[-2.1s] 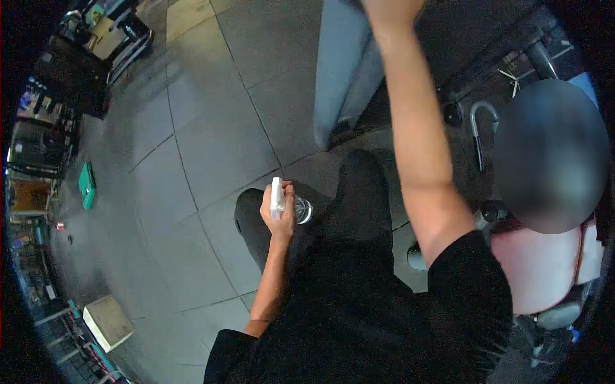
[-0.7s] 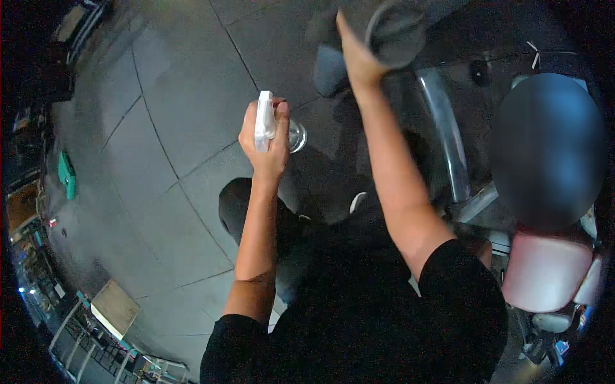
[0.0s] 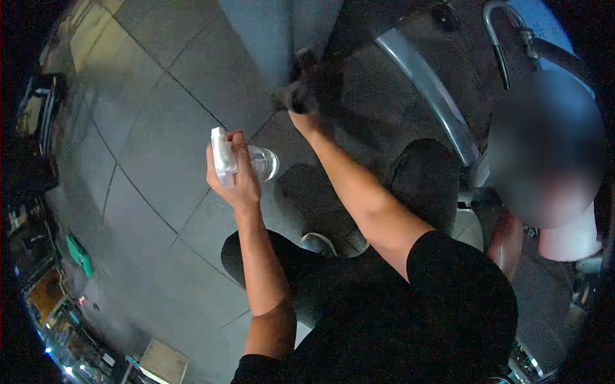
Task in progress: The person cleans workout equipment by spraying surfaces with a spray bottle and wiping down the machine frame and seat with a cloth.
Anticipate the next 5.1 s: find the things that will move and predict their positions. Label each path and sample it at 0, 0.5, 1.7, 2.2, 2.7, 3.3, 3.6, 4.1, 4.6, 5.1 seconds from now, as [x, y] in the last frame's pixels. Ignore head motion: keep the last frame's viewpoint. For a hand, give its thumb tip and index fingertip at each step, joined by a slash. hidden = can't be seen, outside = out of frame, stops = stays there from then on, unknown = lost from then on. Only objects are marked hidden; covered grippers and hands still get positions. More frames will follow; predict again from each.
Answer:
clear spray bottle with white trigger: [244, 161] [248, 154] [206, 149] [191, 157] [207, 135] [184, 160] [185, 177] [214, 134] [185, 166] [201, 176]
grey cleaning cloth: [293, 96] [294, 76] hidden [303, 73] hidden [275, 42] [270, 35] outside [268, 16] [271, 60]
left hand: [238, 137]/[237, 137] [244, 134]/[243, 132] [203, 134]/[205, 141] [184, 143]/[184, 149] [194, 112]/[197, 121] [179, 148]/[181, 152] [177, 161]/[183, 166] [204, 115]/[205, 119] [183, 149]/[182, 152] [192, 153]/[193, 155]
right hand: [282, 98]/[289, 87] [285, 55]/[285, 60] unknown

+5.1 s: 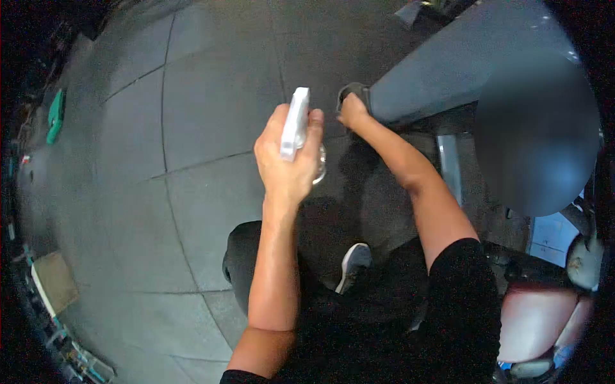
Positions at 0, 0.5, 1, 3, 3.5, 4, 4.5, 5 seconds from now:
clear spray bottle with white trigger: [302, 139] [306, 130] [303, 134] hidden [554, 143] [429, 207] [289, 214] [407, 210]
grey cleaning cloth: [354, 96] hidden [372, 107] [513, 257] [513, 258] [544, 99] hidden [551, 106]
left hand: [317, 116]/[307, 118] [316, 101]/[305, 102] [312, 106]/[304, 109] unknown

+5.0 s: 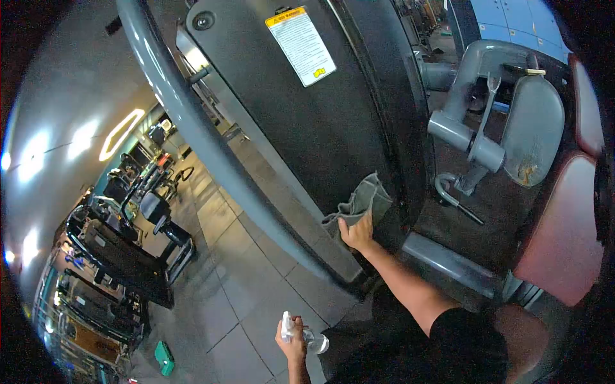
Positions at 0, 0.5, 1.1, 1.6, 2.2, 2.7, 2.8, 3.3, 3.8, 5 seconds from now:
clear spray bottle with white trigger: [305, 335] [292, 339] [297, 333] [298, 333] [297, 330] [292, 333] [295, 333] [294, 333] [294, 333] [290, 336]
grey cleaning cloth: [359, 205] outside [343, 143] [340, 117] [324, 145] [367, 212] [378, 230] [329, 130] [386, 235] [319, 187]
left hand: [298, 318]/[297, 320] [282, 322]/[279, 324] [287, 315]/[285, 319] [287, 319]/[286, 319] [289, 314]/[288, 313] [285, 318]/[283, 317] [286, 317]/[285, 315] [285, 318]/[284, 317] stops
right hand: [337, 218]/[341, 200] outside [315, 157]/[325, 140] [336, 55]/[349, 61] [295, 138]/[332, 125] [347, 217]/[368, 199] [356, 233]/[360, 226] [335, 102]/[371, 84] [386, 226]/[389, 224] [287, 208]/[313, 174]

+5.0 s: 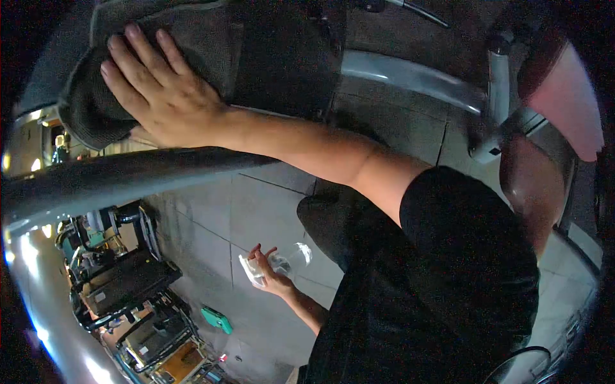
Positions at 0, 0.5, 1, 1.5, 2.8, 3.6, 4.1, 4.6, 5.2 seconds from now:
clear spray bottle with white trigger: [277, 263] [285, 254] [336, 217] [360, 146] [362, 171] hidden hidden [345, 178] [345, 178]
grey cleaning cloth: [154, 67] [306, 106] hidden hidden hidden [304, 60] [211, 44] [314, 65] [188, 52]
left hand: [256, 254]/[256, 249] [271, 237]/[269, 232] [317, 172]/[308, 166] [342, 109]/[330, 109] [350, 163]/[349, 159] [58, 190]/[42, 230] [60, 192]/[48, 229] [56, 204]/[51, 231] [58, 192]/[46, 230]
right hand: [136, 138]/[120, 64] [291, 114]/[293, 106] unknown

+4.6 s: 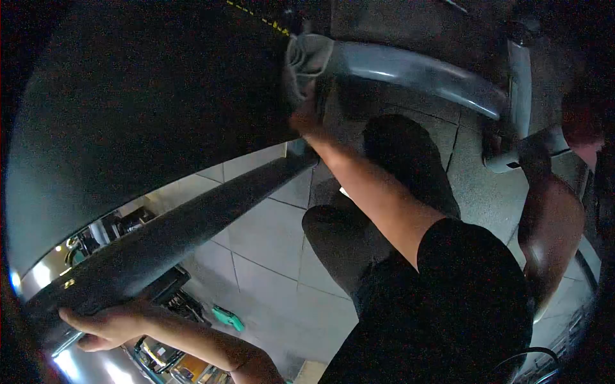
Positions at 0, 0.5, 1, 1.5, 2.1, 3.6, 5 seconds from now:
grey cleaning cloth: [307, 65] [135, 113] [295, 61] [190, 95] [255, 115] [286, 148] [300, 129]
left hand: [64, 300]/[67, 314] [63, 301]/[64, 319] [66, 304]/[67, 312] [64, 300]/[64, 316] [64, 301]/[63, 312] [72, 322]/[84, 362] [74, 300]/[73, 325]
right hand: [300, 83]/[290, 76] [109, 152]/[114, 82] [276, 81]/[285, 59] [153, 141]/[195, 77] [242, 158]/[239, 125] [296, 136]/[263, 142] [300, 150]/[286, 140]

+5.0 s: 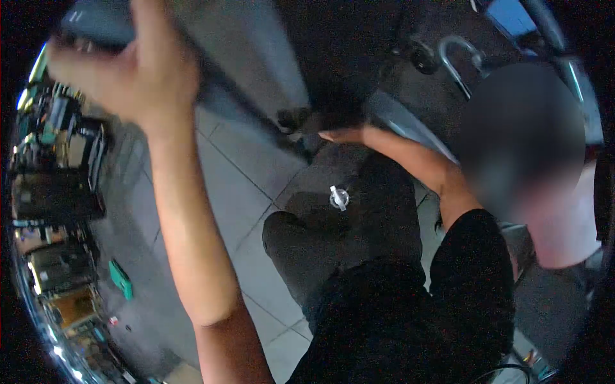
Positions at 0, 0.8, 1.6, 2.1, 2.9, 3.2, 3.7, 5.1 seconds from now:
grey cleaning cloth: [332, 121] [367, 103] [377, 52] [381, 27] [375, 49] hidden hidden hidden
right hand: [322, 136]/[314, 122] [364, 99]/[376, 95] [371, 51]/[402, 47] [345, 21]/[391, 7] [358, 49]/[379, 38] unknown

